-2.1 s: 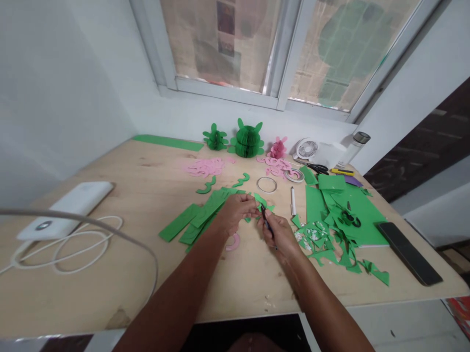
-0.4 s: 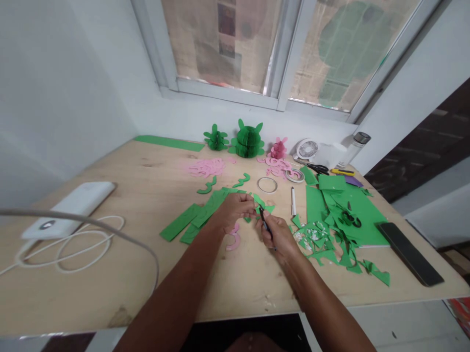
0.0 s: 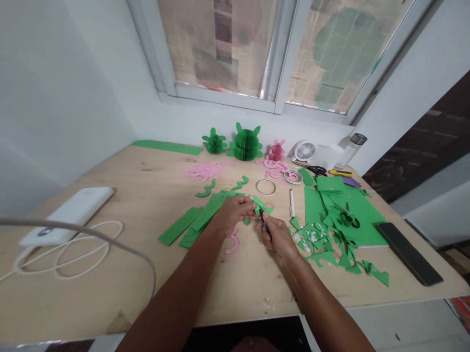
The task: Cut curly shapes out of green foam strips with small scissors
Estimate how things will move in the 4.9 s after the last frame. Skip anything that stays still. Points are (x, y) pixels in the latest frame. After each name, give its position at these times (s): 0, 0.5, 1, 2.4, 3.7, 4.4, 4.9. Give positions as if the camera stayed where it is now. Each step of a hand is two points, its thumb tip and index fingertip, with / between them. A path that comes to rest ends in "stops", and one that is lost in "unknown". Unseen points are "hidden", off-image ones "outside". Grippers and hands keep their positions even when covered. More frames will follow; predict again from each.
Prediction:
small dark scissors: (264, 224) (263, 225) (264, 223) (262, 226) (261, 226) (299, 213) (304, 215)
left hand: (262, 206)/(255, 209) (261, 209)/(252, 212) (262, 207)/(255, 209) (257, 213)/(253, 214) (256, 216)/(254, 216) (256, 203)/(253, 204) (266, 222)/(267, 220)
right hand: (263, 211)/(258, 228) (261, 213)/(257, 230) (263, 211)/(260, 227) (260, 214)/(258, 231) (257, 214)/(260, 232) (307, 203)/(291, 209) (315, 205)/(297, 208)

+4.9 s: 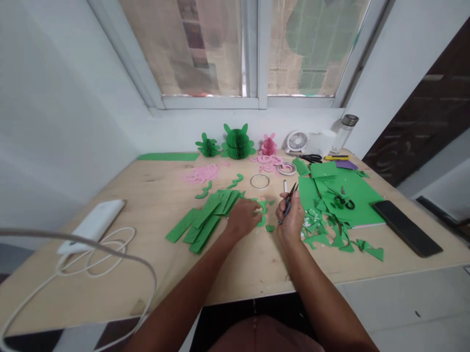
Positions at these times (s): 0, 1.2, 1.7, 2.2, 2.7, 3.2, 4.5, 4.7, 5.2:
small dark scissors: (289, 202) (281, 203) (274, 207) (271, 207) (270, 207) (264, 209) (255, 201) stops
green foam strip: hidden hidden (208, 206) (213, 205) (213, 206) (225, 193) (235, 182) stops
left hand: (258, 214)/(259, 212) (229, 249)/(233, 248) (204, 214)/(200, 212) (204, 216)/(203, 212) (205, 217)/(204, 215) (224, 194)/(218, 199) (246, 182)/(244, 188) stops
right hand: (297, 192)/(283, 197) (286, 192)/(275, 200) (277, 194)/(269, 202) (273, 195)/(265, 204) (272, 196)/(264, 204) (258, 198)/(255, 204) (256, 188)/(251, 203) (256, 188)/(253, 207) (255, 189)/(253, 208)

